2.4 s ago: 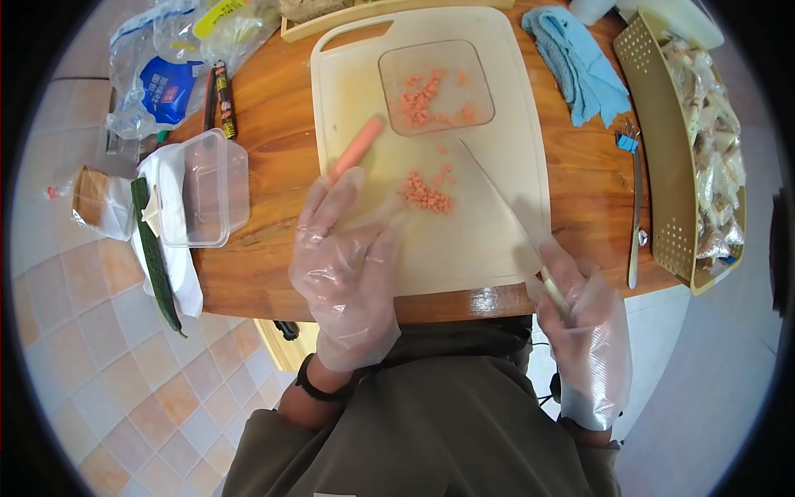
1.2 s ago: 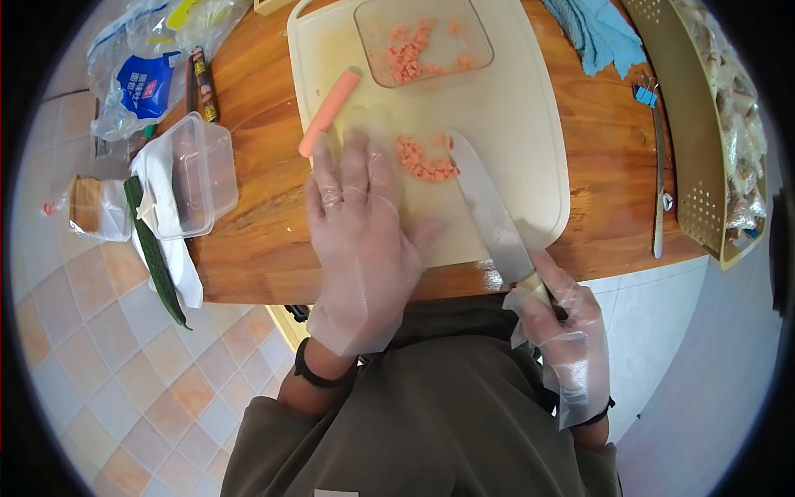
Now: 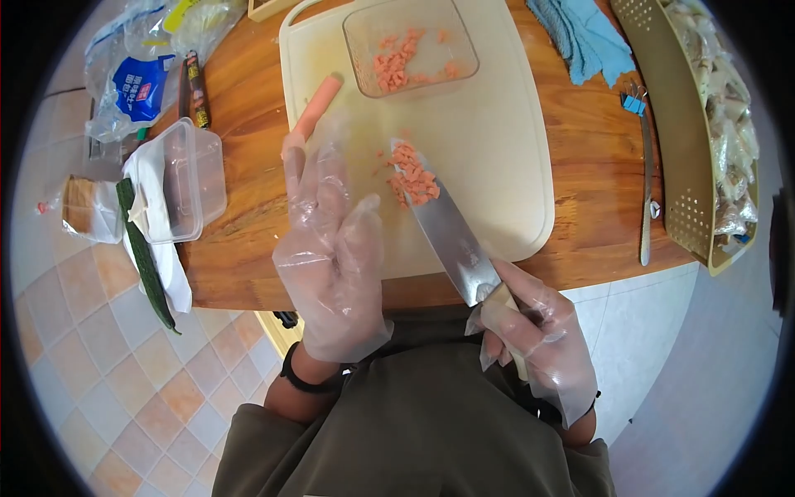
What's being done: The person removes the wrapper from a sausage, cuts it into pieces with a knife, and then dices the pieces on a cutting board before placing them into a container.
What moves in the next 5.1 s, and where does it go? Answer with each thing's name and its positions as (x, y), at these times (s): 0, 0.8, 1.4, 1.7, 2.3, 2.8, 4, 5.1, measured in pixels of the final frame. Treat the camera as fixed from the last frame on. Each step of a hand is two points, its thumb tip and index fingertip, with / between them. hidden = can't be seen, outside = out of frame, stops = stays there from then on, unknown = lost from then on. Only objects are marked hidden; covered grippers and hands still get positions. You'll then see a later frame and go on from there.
kitchen knife with pale handle: (460, 248) (479, 110) (497, 134) (509, 130) (519, 123) (501, 207) (492, 241) (441, 270)
pile of diced sausage: (412, 176) (402, 62) stops
small bunch of sausage bits: hidden hidden hidden hidden hidden (393, 181) (397, 189) (385, 200)
left hand: (386, 215)/(361, 140) (386, 174)/(335, 84) (453, 125)/(409, 24) (433, 111)/(375, 31) (386, 108)/(362, 57) (348, 234)/(340, 211) (367, 230)/(358, 189) (412, 238)/(362, 181)
right hand: (491, 316)/(480, 261) (530, 226)/(525, 133) (544, 240)/(536, 164) (558, 227)/(549, 155) (556, 219)/(557, 147) (544, 292)/(540, 232) (535, 310)/(530, 253) (468, 334)/(463, 275)

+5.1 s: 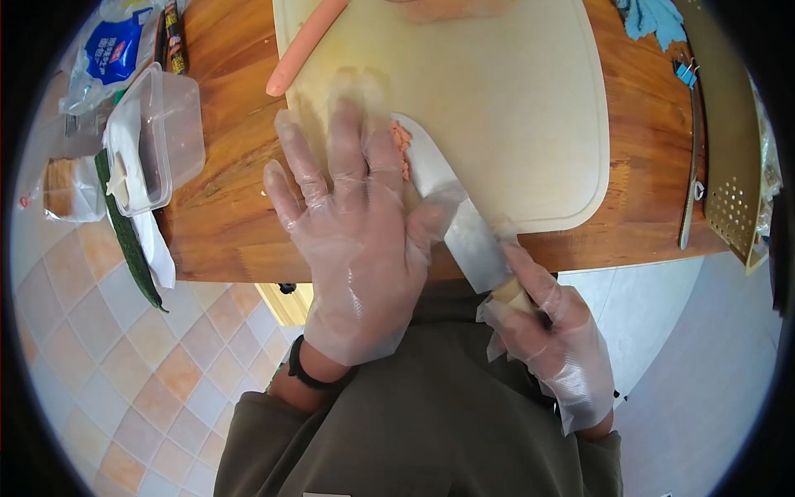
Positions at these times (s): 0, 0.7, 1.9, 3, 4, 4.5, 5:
kitchen knife with pale handle: (470, 236) (489, 236) (603, 43) (576, 191) (476, 196) (481, 191) (469, 191)
peeled pink sausage: (304, 43) (304, 43) hidden (338, 100) (422, 141) (461, 114) (461, 114)
small bunch of sausage bits: (400, 147) (412, 125) hidden hidden hidden hidden hidden
left hand: (436, 194)/(372, 120) (380, 207)/(322, 44) outside (315, 132)/(255, 64) (376, 187)/(347, 112) (372, 184)/(310, 99) outside
right hand: (501, 318)/(496, 243) (532, 336)/(512, 252) (672, 185)/(624, 81) (612, 318)/(617, 231) (531, 305)/(517, 228) (526, 292)/(524, 216) (527, 300)/(522, 227)

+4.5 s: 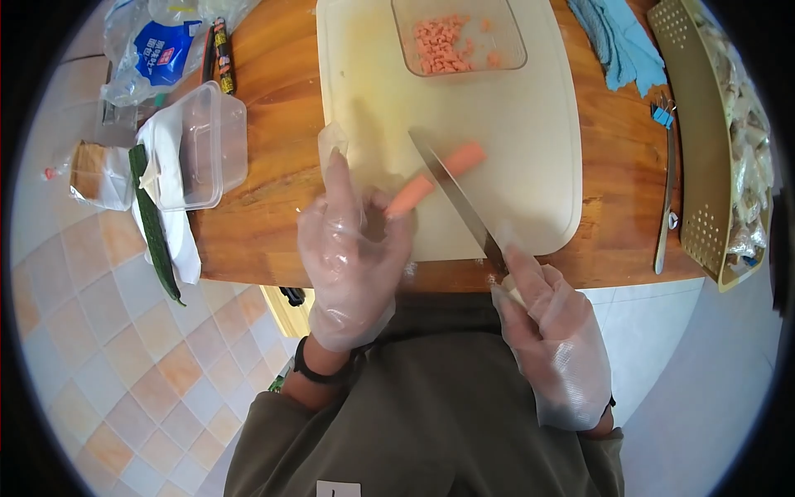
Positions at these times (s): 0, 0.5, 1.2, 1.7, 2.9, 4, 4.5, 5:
kitchen knife with pale handle: (473, 221) (464, 220) (520, 220) (477, 197) (489, 197) (499, 201) (518, 201) (502, 205)
peeled pink sausage: (461, 162) (461, 162) (462, 162) (443, 169) stops
left hand: (389, 211)/(351, 142) outside (404, 191)/(424, 155) (405, 218)/(411, 202) (370, 208)/(365, 223) (394, 185)/(393, 180) (406, 193)/(390, 191) (405, 206)/(385, 214)
right hand: (507, 302)/(506, 241) (506, 307)/(503, 249) (538, 315)/(550, 246) (507, 294)/(513, 233) (520, 289)/(522, 228) (518, 270)/(520, 223) (533, 271)/(527, 221) (525, 267)/(522, 214)

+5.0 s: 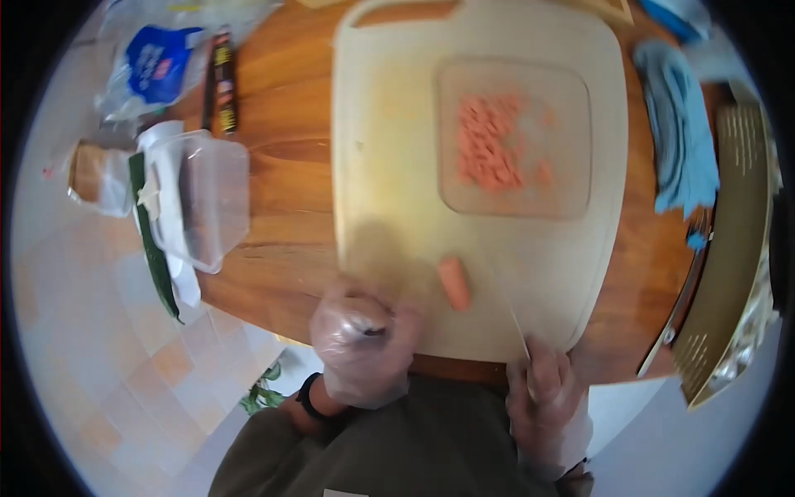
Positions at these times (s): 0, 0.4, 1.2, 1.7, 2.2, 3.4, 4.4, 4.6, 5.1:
kitchen knife with pale handle: (511, 311) (474, 311) (493, 301) (474, 308) (469, 305) (463, 312) (463, 303) (465, 300) (463, 283)
peeled pink sausage: (455, 283) (455, 283) (455, 283) (472, 272) (468, 270) (466, 275) (467, 276) (465, 274) (467, 262)
left hand: (413, 303)/(391, 320) (423, 308)/(401, 328) (430, 305)/(420, 312) (438, 292)/(448, 288) (440, 294)/(458, 280) (441, 299)/(465, 278) (457, 296)/(467, 280) (440, 295)/(460, 281) (441, 289)/(459, 274)
right hand: (516, 371)/(526, 333) (488, 386)/(502, 336) (508, 378)/(526, 328) (496, 385)/(519, 335) (501, 377)/(511, 327) (491, 397)/(500, 337) (493, 391)/(507, 332) (496, 385)/(506, 329) (485, 375)/(504, 317)

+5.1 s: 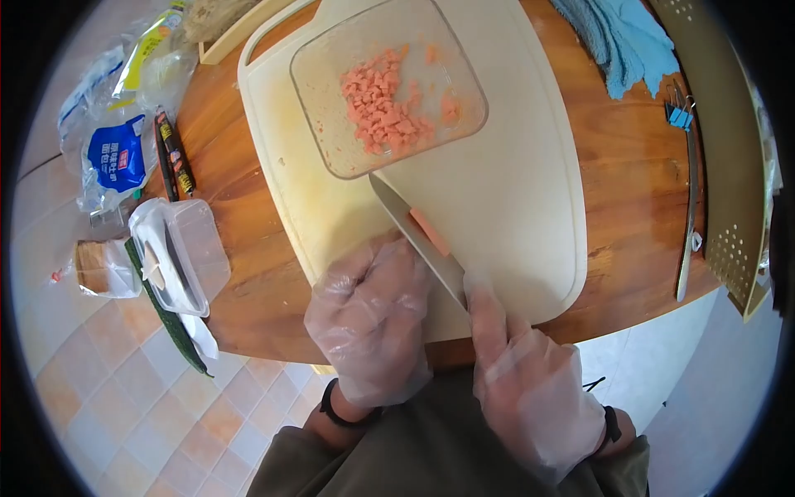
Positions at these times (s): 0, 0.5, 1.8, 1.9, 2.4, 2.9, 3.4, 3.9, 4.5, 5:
kitchen knife with pale handle: (434, 257) (448, 260) (469, 346) (470, 336) (472, 335) (571, 267) (554, 275) (455, 270) (463, 260) (472, 249)
peeled pink sausage: (425, 234) (422, 232) hidden hidden (406, 342) (406, 289) (406, 247) (406, 247) (423, 235) (433, 229)
flat pink sausage slice: hidden hidden (401, 250) (401, 250) (401, 250) (401, 250) (510, 219) (511, 207) stops
left hand: (407, 269)/(411, 247) (422, 262)/(425, 241) (444, 396)/(428, 301) (451, 387)/(436, 291) (462, 375)/(437, 302) (446, 299)/(416, 206) (335, 301)/(326, 312) (379, 270)/(369, 254) (411, 261)/(401, 244) (423, 254)/(415, 232)
right hand: (493, 350)/(485, 279) (491, 345)/(499, 286) (503, 423)/(482, 359) (506, 421)/(483, 356) (510, 417)/(487, 349) (570, 375)/(562, 285) (554, 367)/(564, 300) (488, 353)/(489, 298) (500, 345)/(499, 288) (506, 342)/(508, 283)

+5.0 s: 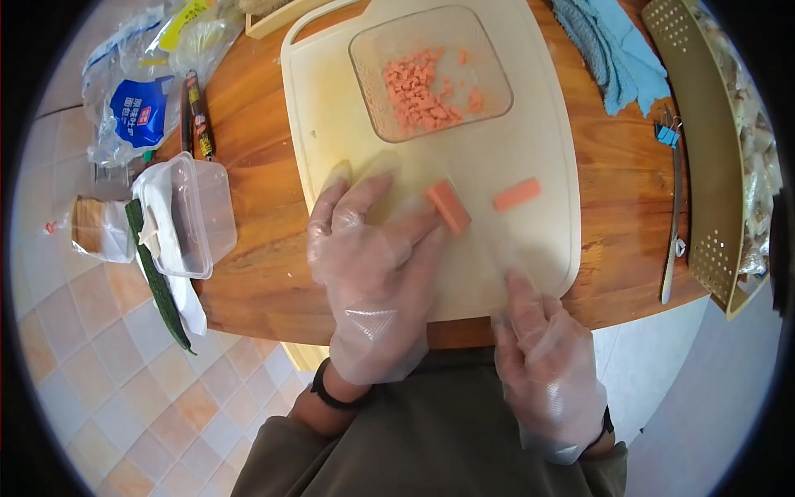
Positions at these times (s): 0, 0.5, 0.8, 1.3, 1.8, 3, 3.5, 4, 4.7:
kitchen knife with pale handle: (478, 234) (472, 243) (473, 241) (464, 242) (477, 241) (467, 241) (467, 241) (481, 252) (454, 253)
right hand: (504, 326)/(511, 265) (500, 332)/(505, 272) (502, 330)/(506, 267) (499, 332)/(500, 268) (508, 341)/(503, 264) (501, 327)/(502, 268) (503, 329)/(500, 269) (507, 332)/(506, 274) (498, 342)/(493, 287)

